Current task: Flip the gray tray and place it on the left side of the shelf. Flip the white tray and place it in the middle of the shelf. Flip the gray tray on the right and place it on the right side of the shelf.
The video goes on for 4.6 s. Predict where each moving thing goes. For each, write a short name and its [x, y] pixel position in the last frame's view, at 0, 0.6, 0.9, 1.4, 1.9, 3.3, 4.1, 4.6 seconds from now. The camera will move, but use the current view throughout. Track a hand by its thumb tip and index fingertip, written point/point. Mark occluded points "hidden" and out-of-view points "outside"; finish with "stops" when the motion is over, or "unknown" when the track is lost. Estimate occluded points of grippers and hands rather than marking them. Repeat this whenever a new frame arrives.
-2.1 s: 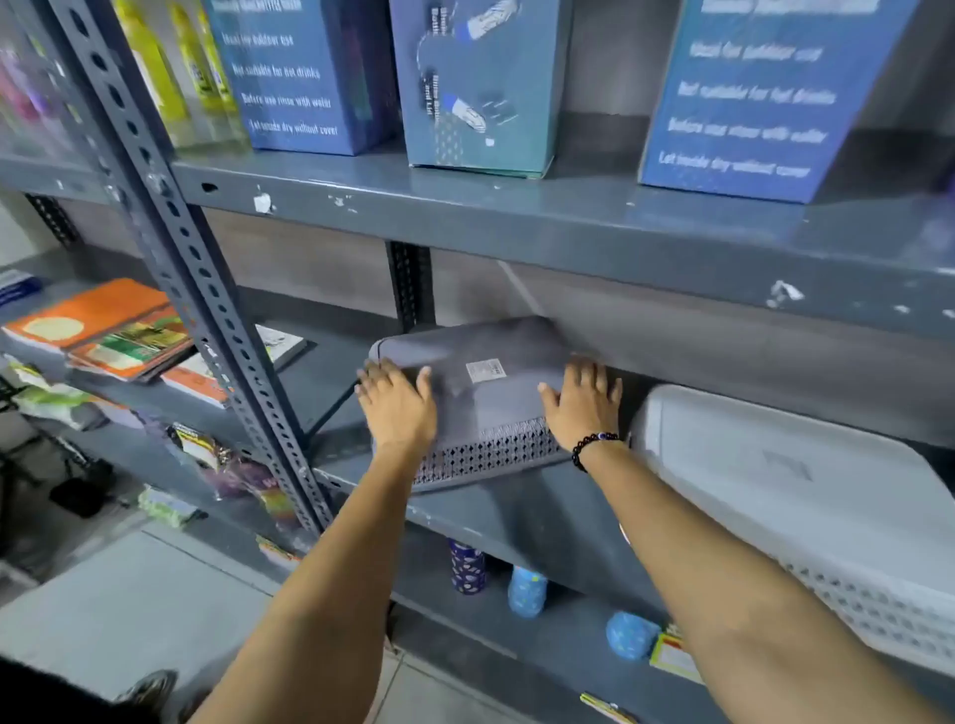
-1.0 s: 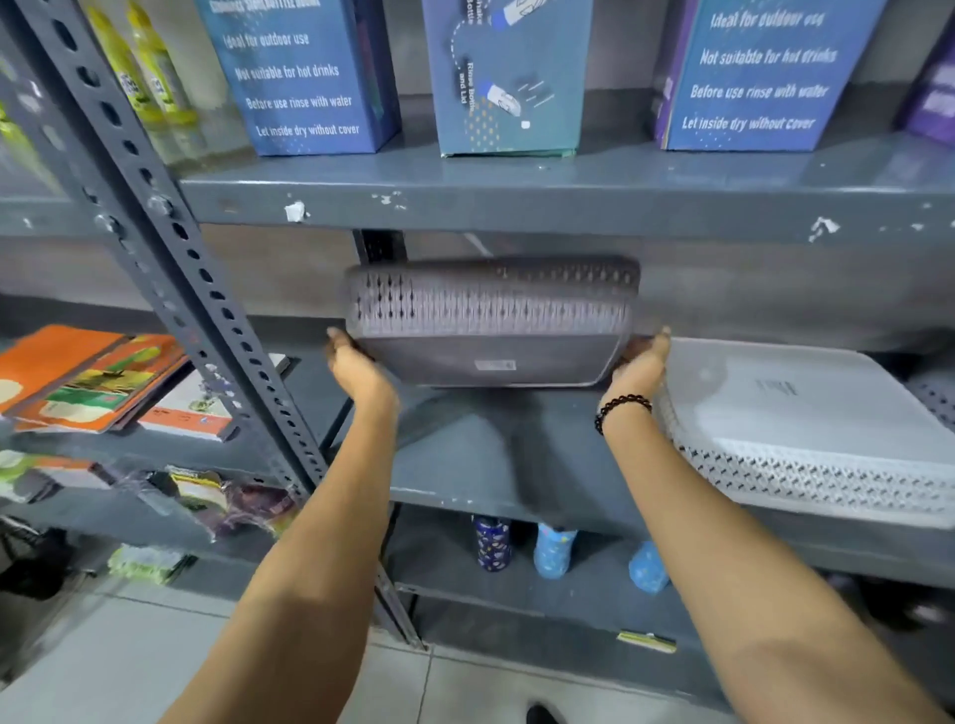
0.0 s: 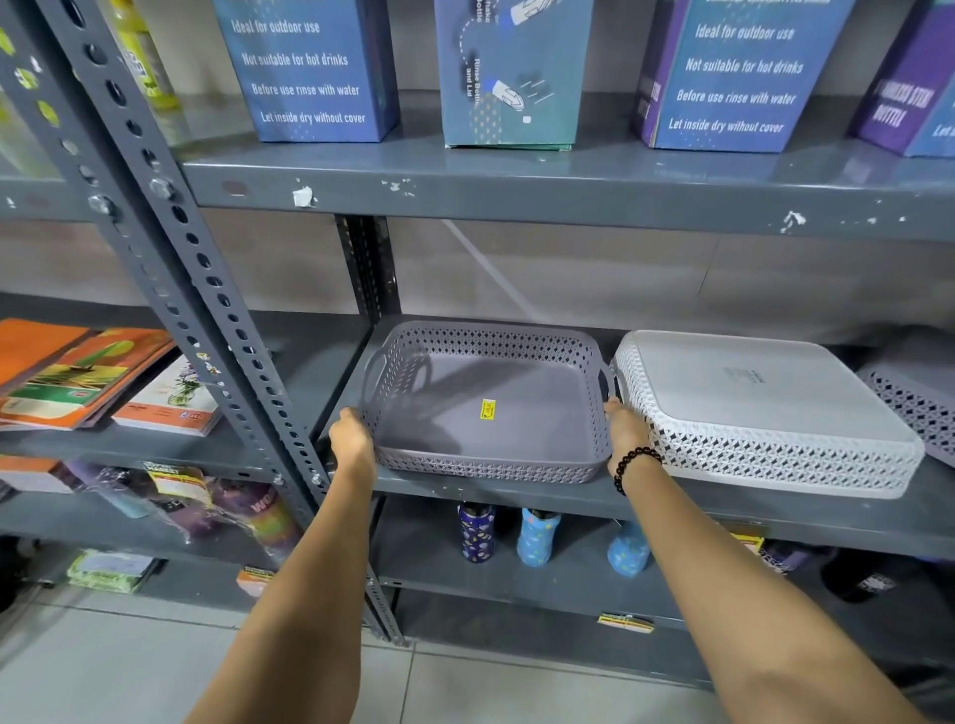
white perforated plastic tray: [761, 409] [761, 409] [761, 409] [750, 414] [778, 364] [731, 419] [680, 419] [680, 419]
gray perforated plastic tray: [918, 388] [918, 388] [918, 388] [918, 388] [918, 388] [918, 388] outside outside
left hand: [348, 419]/[371, 417] [476, 340]/[485, 346] [636, 328]/[634, 342] [655, 355]/[628, 381] [628, 340]/[659, 350] [658, 392]/[648, 400] outside outside/[888, 354]
right hand: [607, 401]/[598, 411] [655, 376]/[657, 366] [810, 377]/[811, 372] [874, 386]/[872, 407] outside/[913, 365] [895, 438]/[898, 444] outside unknown

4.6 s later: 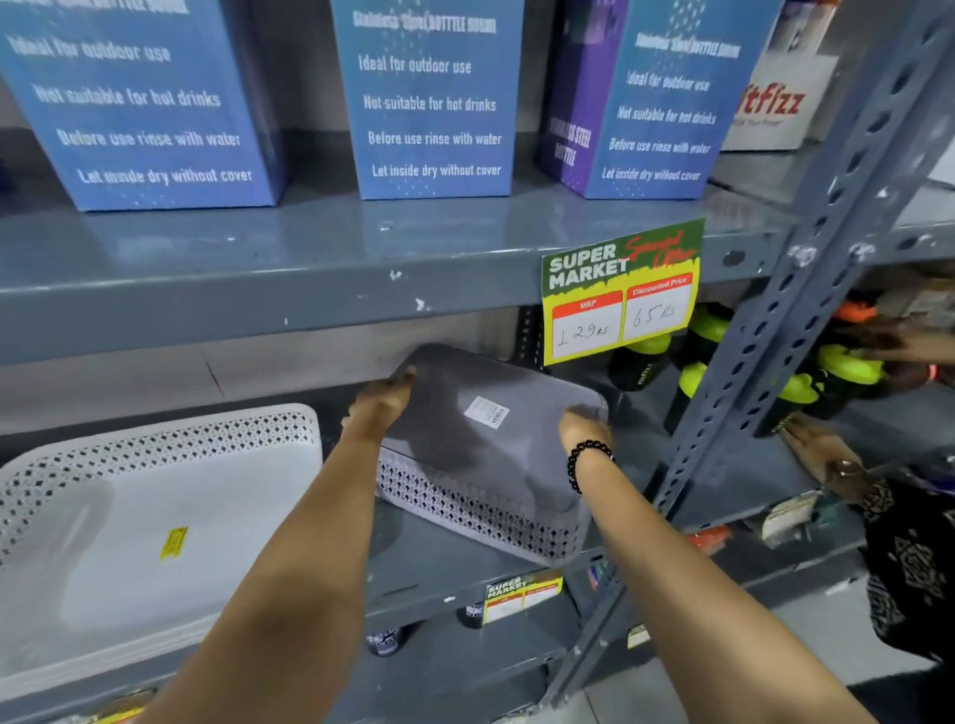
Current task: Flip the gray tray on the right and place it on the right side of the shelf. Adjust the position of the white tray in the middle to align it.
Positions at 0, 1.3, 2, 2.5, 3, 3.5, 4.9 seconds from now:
white perforated plastic tray: [149, 537] [149, 537] [179, 523] [205, 519] stops
gray perforated plastic tray: [485, 448] [469, 465] [486, 468] [461, 477] stops
left hand: [407, 360]/[390, 390] [340, 479]/[322, 462] [42, 514]/[9, 520] outside outside outside outside

